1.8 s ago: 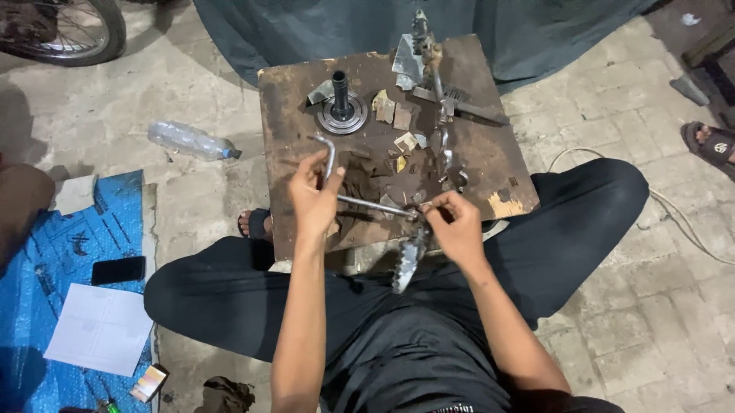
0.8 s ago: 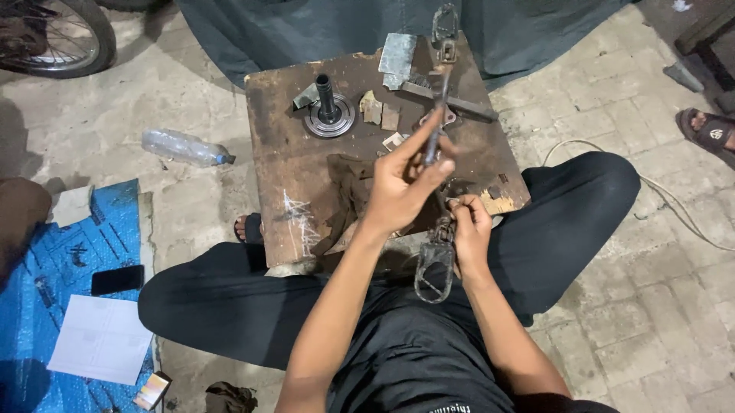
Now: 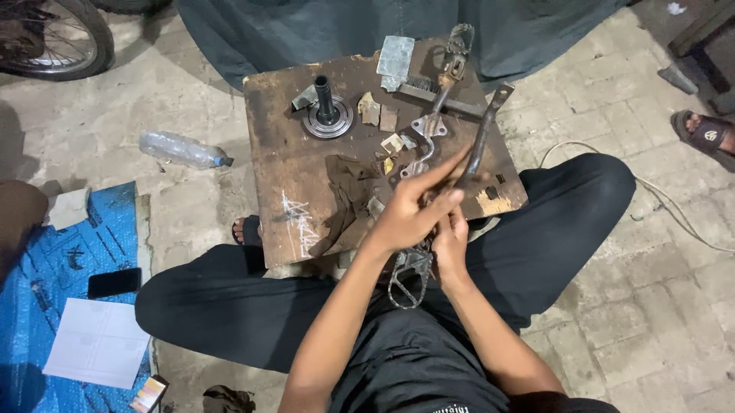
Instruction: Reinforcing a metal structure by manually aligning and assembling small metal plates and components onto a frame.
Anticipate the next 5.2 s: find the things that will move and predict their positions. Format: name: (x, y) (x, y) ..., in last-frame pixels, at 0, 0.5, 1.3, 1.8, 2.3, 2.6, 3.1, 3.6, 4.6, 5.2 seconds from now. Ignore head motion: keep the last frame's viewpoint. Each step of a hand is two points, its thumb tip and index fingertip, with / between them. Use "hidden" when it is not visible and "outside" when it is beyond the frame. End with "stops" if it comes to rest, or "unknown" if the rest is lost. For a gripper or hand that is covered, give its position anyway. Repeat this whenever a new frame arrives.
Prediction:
left hand: (463, 196)/(469, 155) (423, 274)/(414, 216) (410, 269)/(418, 289) stops
right hand: (443, 209)/(437, 197) (434, 204)/(432, 209) (430, 217)/(432, 219) (426, 217)/(425, 220) (436, 212)/(433, 221) (426, 215)/(426, 226) (437, 206)/(437, 217) (434, 212)/(434, 221) (442, 204)/(440, 221) (432, 216)/(428, 224)

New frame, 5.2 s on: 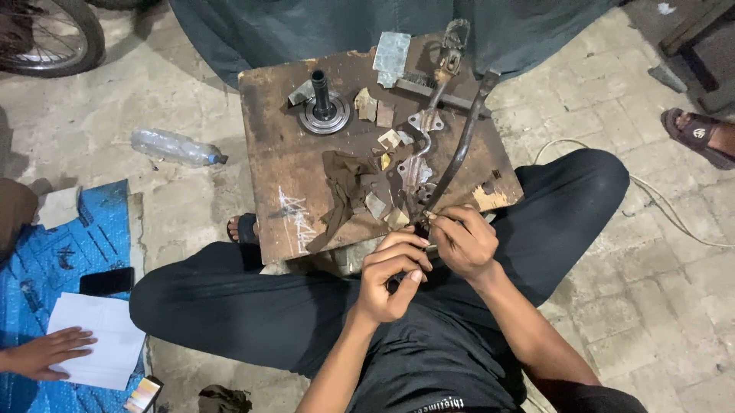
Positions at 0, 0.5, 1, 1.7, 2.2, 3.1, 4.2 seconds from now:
small tan sandpaper scrap: (430, 215) (436, 211) (431, 208) (409, 208) (398, 201) (403, 202) (406, 213)
left hand: (419, 264)/(425, 284) (421, 265)/(425, 285) (416, 263)/(422, 283) (393, 261)/(395, 278) (385, 259)/(388, 276) (388, 261)/(392, 280) (397, 259)/(396, 276)
right hand: (436, 212)/(432, 220) (444, 204)/(438, 217) (441, 203)/(437, 212) (417, 200)/(416, 214) (406, 195)/(406, 205) (410, 199)/(411, 206) (414, 208)/(412, 215)

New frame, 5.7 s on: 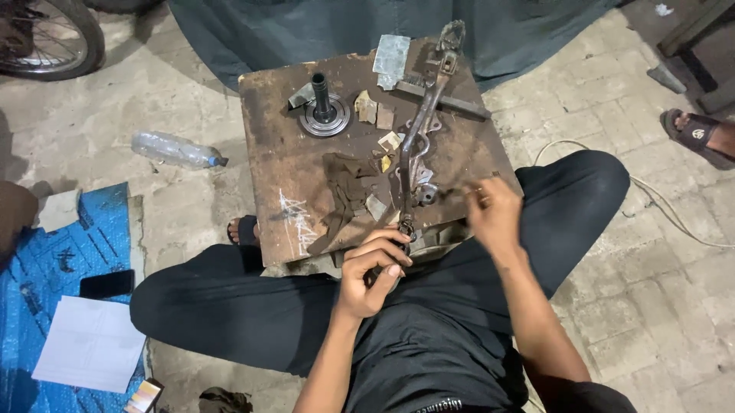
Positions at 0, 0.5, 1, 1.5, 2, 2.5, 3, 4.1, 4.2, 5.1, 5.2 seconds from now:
small dark sandpaper scrap: hidden (489, 191) (452, 221) (417, 263) (415, 270) (412, 267) (425, 219) (424, 209) stops
left hand: (399, 259)/(404, 278) (408, 261)/(411, 281) (409, 261)/(411, 281) (416, 268)/(407, 269) (415, 267)/(412, 265) (411, 262)/(409, 265) (414, 261)/(413, 267) (423, 268)/(420, 274) (422, 265)/(422, 272) (415, 265)/(409, 273) (412, 267)/(404, 274)
right hand: (467, 190)/(466, 188) (496, 197)/(492, 191) (453, 219)/(453, 209) (423, 258)/(421, 263) (421, 263)/(424, 272) (418, 265)/(418, 267) (430, 220)/(428, 222) (429, 209)/(430, 207) (430, 211)/(433, 208) (428, 213)/(431, 213) (425, 213)/(428, 211)

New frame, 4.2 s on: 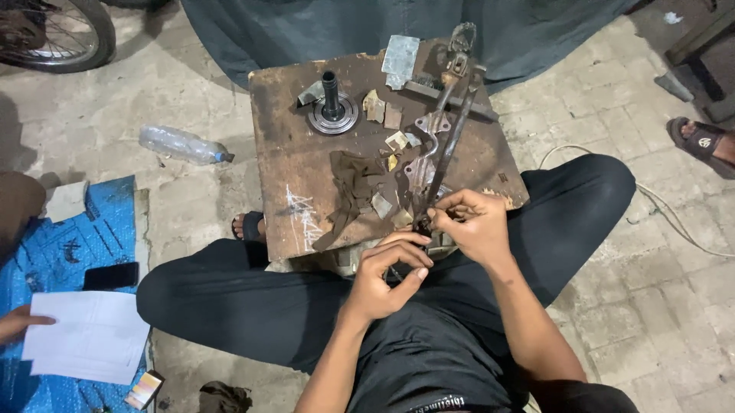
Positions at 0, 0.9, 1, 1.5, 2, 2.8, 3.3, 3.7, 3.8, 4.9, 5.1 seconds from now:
small dark sandpaper scrap: (430, 211) (427, 212) (424, 213) (424, 211) (415, 213) (420, 210) (419, 206) hidden hidden hidden hidden
left hand: (427, 265)/(427, 272) (420, 265)/(413, 274) (417, 267)/(408, 274) (401, 218)/(391, 179) (391, 163)/(371, 117) (440, 132)/(440, 139) (440, 134)/(434, 141) (440, 137)/(438, 143) (442, 141)/(439, 148) (419, 122)/(444, 115) (411, 127)/(438, 116)
right hand: (435, 213)/(438, 209) (433, 214)/(435, 214) (430, 214)/(433, 212) (428, 214)/(427, 207) (418, 215)/(418, 209) (423, 212)/(423, 209) (422, 207)/(421, 203) (423, 211)/(424, 206) (424, 209)/(425, 205) (402, 204)/(403, 209) (401, 202)/(399, 207)

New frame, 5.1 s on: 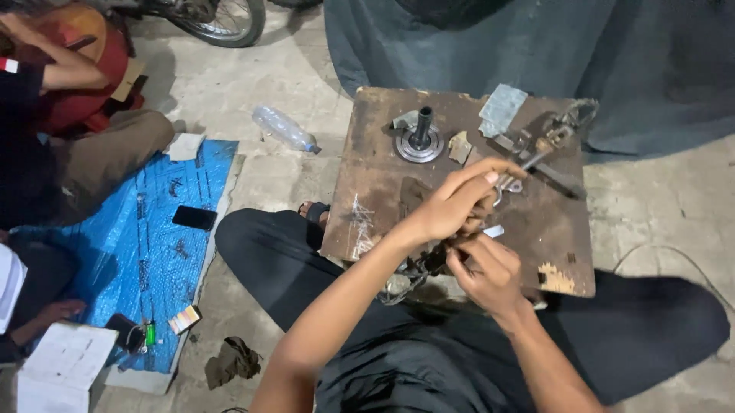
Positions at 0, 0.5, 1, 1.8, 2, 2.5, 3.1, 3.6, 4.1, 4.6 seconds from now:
metal footpeg bar with kickstand: (491, 201) (499, 196) (504, 205) (510, 205) (514, 201) (509, 212) (496, 213) (503, 210) (502, 208) (491, 203)
left hand: (489, 173)/(520, 171) (496, 173)/(528, 167) (494, 171)/(526, 164) (495, 171)/(529, 168) (486, 170)/(520, 165) (492, 172)/(528, 170) (448, 224)/(464, 198) (430, 296)/(446, 235) stops
right hand: (455, 241)/(452, 245) (447, 254)/(443, 252) (459, 252)/(457, 249) (466, 244)/(462, 246) (470, 251)/(461, 252) (465, 257)/(452, 255) (461, 248)/(455, 248) (458, 246)/(459, 251) (455, 261)/(455, 258) (458, 248)/(461, 255)

